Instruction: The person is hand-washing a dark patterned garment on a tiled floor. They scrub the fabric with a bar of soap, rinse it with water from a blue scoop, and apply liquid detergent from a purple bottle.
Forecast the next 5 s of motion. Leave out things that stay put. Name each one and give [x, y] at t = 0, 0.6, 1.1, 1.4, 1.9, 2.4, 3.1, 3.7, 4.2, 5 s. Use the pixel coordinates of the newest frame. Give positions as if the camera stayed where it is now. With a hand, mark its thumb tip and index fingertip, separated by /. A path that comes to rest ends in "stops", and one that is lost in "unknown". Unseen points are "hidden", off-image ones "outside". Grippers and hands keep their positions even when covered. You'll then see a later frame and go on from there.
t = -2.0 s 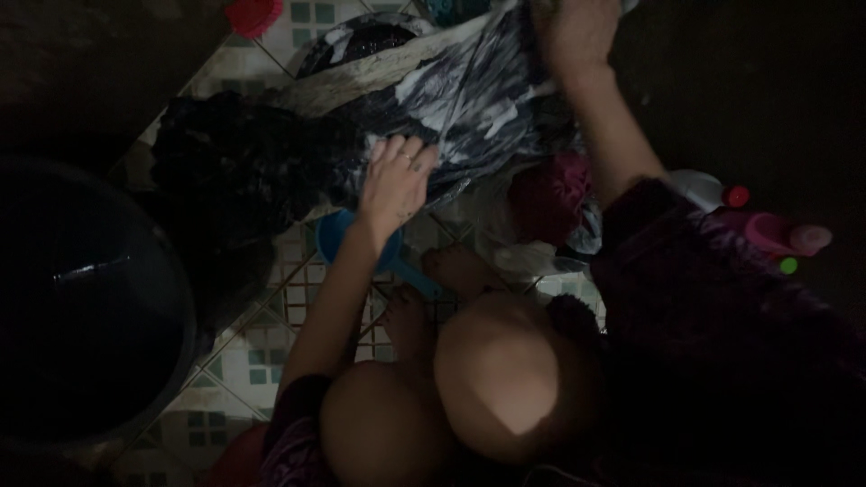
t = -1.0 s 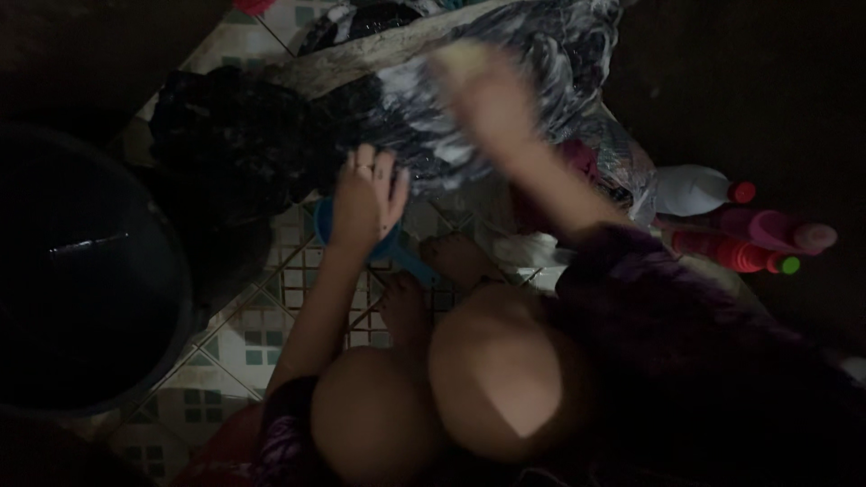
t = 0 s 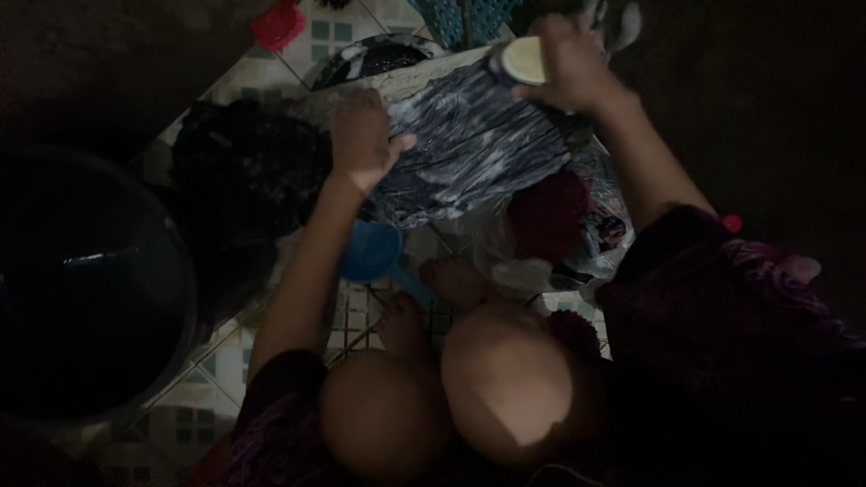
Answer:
dark soapy garment: [399, 152] [410, 105] [404, 104] [404, 122] [394, 135] [392, 130] [387, 130] [379, 133] [385, 138] [433, 133]
pale yellow scrub brush: [524, 61] [563, 13] [506, 94] [547, 193] [424, 121] [467, 116] [523, 71] [579, 26] [440, 67] [631, 27]
left hand: [414, 136]/[386, 108] [375, 54]/[369, 25] [377, 87]/[381, 59] [373, 79]/[386, 60] [404, 185]/[383, 183] [400, 184]/[379, 184] [387, 206]/[373, 191] [384, 201]/[376, 178] [280, 169]/[237, 177] [310, 145]/[282, 139]
right hand: [519, 96]/[534, 32] [573, 53]/[577, 8] [528, 128]/[524, 75] [557, 218]/[560, 174] [438, 139]/[459, 118] [489, 122]/[503, 96] [495, 49]/[495, 38] [557, 61]/[577, 20] [457, 99]/[445, 40] [622, 86]/[640, 10]

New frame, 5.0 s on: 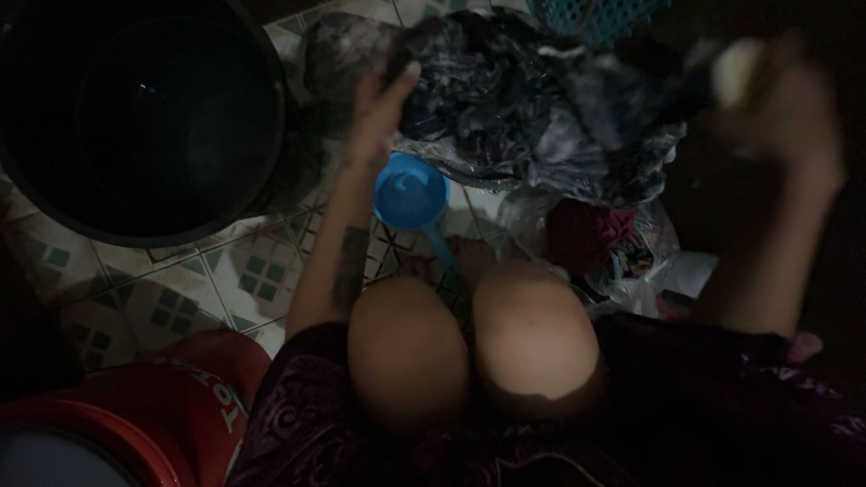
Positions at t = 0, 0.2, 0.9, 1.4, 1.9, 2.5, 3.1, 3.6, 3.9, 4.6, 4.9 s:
dark soapy garment: [521, 106] [513, 97] [510, 92] [522, 115] [604, 122] outside outside [492, 56] [489, 36] [482, 84] [467, 92]
pale yellow scrub brush: [735, 72] [649, 89] outside [540, 75] [707, 61] outside hidden [598, 120] [634, 97] [662, 50] [554, 80]
left hand: [404, 73]/[371, 60] [498, 191]/[502, 163] [500, 176]/[489, 152] [501, 128]/[497, 134] [567, 98]/[565, 49] [761, 97]/outside outside outside [502, 88]/[493, 58] [478, 133]/[472, 125] [492, 139]/[505, 77]
right hand: [706, 122]/[747, 60] [619, 115]/[654, 58] [552, 29]/outside [527, 100]/[524, 68] [701, 82]/[663, 17] outside outside [577, 135]/[609, 101] [607, 103]/[662, 69] [634, 46]/[664, 28] [553, 93]/[563, 80]

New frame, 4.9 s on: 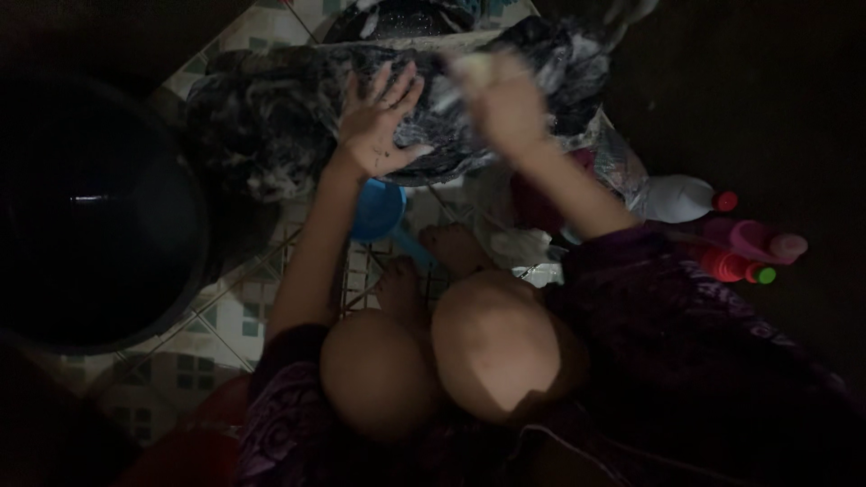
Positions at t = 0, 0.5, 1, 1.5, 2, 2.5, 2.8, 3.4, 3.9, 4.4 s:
dark soapy garment: [386, 111] [404, 108] [395, 101] [415, 104] [417, 115] [410, 120] [410, 116] stops
pale yellow scrub brush: [474, 69] [493, 53] [589, 18] [639, 40] [526, 74] [452, 96] [585, 42] [426, 81] [446, 103] [530, 92]
left hand: [427, 150]/[420, 83] [431, 154]/[413, 73] [431, 152]/[404, 66] [428, 160]/[409, 77] [421, 136]/[410, 74] [403, 121]/[403, 76] [393, 110]/[396, 91] [396, 110]/[397, 105] [384, 96]/[383, 93] [379, 91]/[383, 94]
right hand: [477, 83]/[483, 66] [492, 70]/[503, 66] [534, 40]/[545, 44] [604, 55]/[611, 51] [498, 101]/[517, 81] [481, 97]/[488, 93] [546, 62]/[569, 50] [461, 84]/[476, 79] [460, 119]/[474, 102] [512, 122]/[525, 104]

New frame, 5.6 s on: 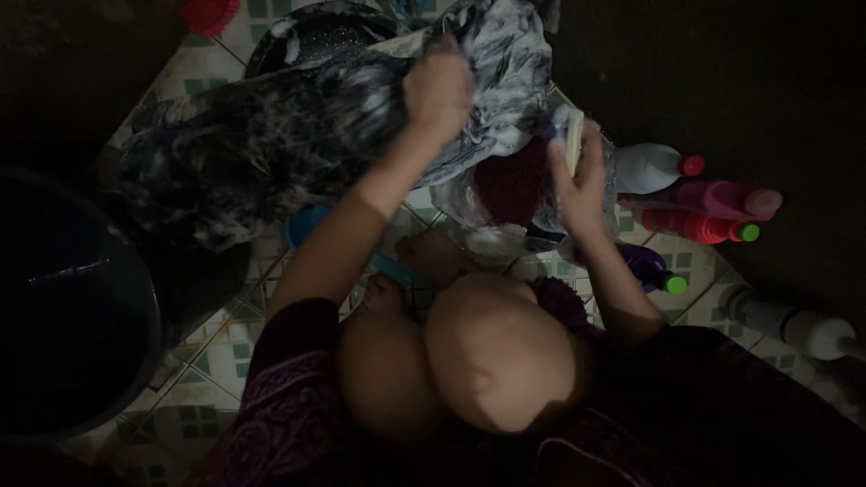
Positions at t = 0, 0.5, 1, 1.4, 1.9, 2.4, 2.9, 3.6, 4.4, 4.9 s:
dark soapy garment: [345, 129] [309, 134] [315, 127] [321, 132] [319, 129] [315, 142] [310, 143] [335, 134] [354, 127] [343, 136]
pale yellow scrub brush: [568, 138] [397, 88] [428, 57] [441, 66] [535, 5] [499, 28] [398, 81] [572, 27] [504, 108] [480, 104]
left hand: [468, 71]/[449, 55] [338, 98]/[344, 96] [352, 94]/[348, 81] [351, 98]/[356, 97] [356, 101]/[338, 88] [337, 99]/[333, 73] [328, 99]/[318, 89] [368, 97]/[357, 90] unknown
right hand: [547, 143]/[567, 113] [404, 117]/[410, 80] [434, 77]/[449, 51] [448, 79]/[459, 68] [489, 53]/[507, 30] [473, 65]/[488, 34] [409, 87]/[422, 45] [533, 59]/[546, 29] [497, 113]/[497, 102] [483, 80]/[472, 70]

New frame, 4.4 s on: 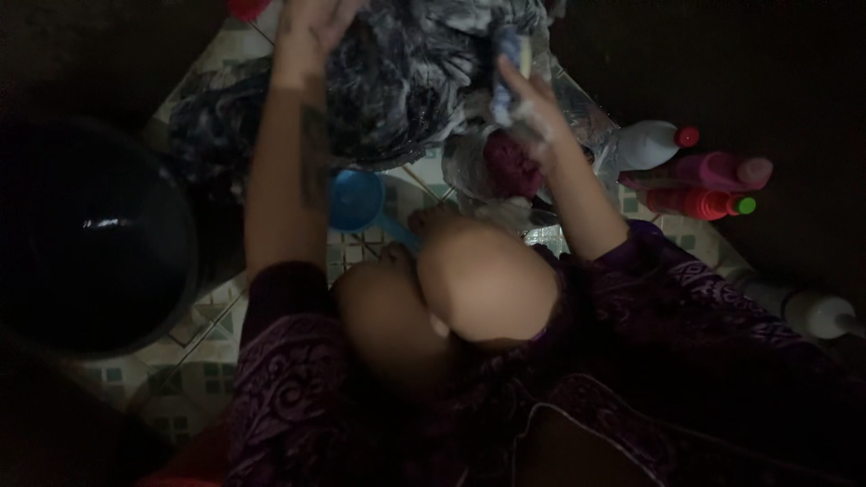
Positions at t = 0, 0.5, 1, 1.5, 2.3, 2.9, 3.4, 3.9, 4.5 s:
dark soapy garment: [372, 81] [362, 91] [378, 45] [366, 58] [371, 69] [379, 76] [381, 98] [392, 94] [382, 93]
pale yellow scrub brush: [514, 61] [492, 60] [551, 16] [504, 63] [515, 77] [576, 45] [491, 68] [494, 33] [508, 121]
right hand: [507, 62]/[509, 59] [494, 32]/[485, 27] [530, 31]/[534, 13] [506, 93]/[506, 39] [523, 103]/[514, 47] [558, 72]/[582, 15] [476, 90]/[495, 57] [471, 60]/[481, 33] [501, 138]/[519, 97]

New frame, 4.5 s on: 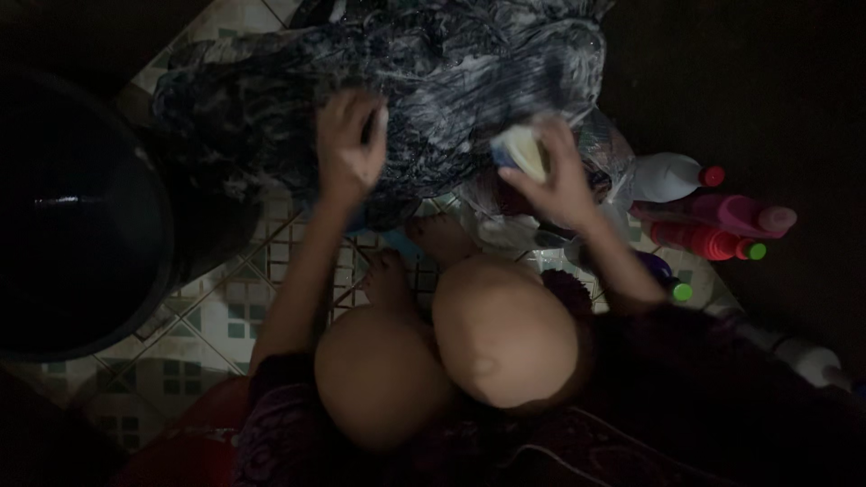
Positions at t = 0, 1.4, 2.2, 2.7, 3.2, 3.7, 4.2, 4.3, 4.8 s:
dark soapy garment: [392, 108] [357, 85] [359, 79] [372, 78] [357, 78] [374, 94] [384, 82] [378, 77] [375, 75]
pale yellow scrub brush: [521, 152] [375, 70] [388, 93] [416, 68] [538, 24] [499, 34] [502, 48] [538, 34] [537, 11]
left hand: [379, 113]/[378, 107] [356, 44]/[343, 14] [396, 28]/[405, 15] [400, 26]/outside [363, 33]/outside [384, 40]/[364, 6] [390, 36]/[361, 14] [387, 35]/[359, 13] [384, 31]/[363, 3]
right hand: [512, 168]/[535, 128] [374, 87]/[366, 46] [401, 133]/[405, 107] [415, 99]/[418, 53] [518, 49]/[532, 7] [504, 50]/[525, 31] [516, 64]/[529, 56] [534, 59]/[546, 40] [508, 43]/[520, 27]

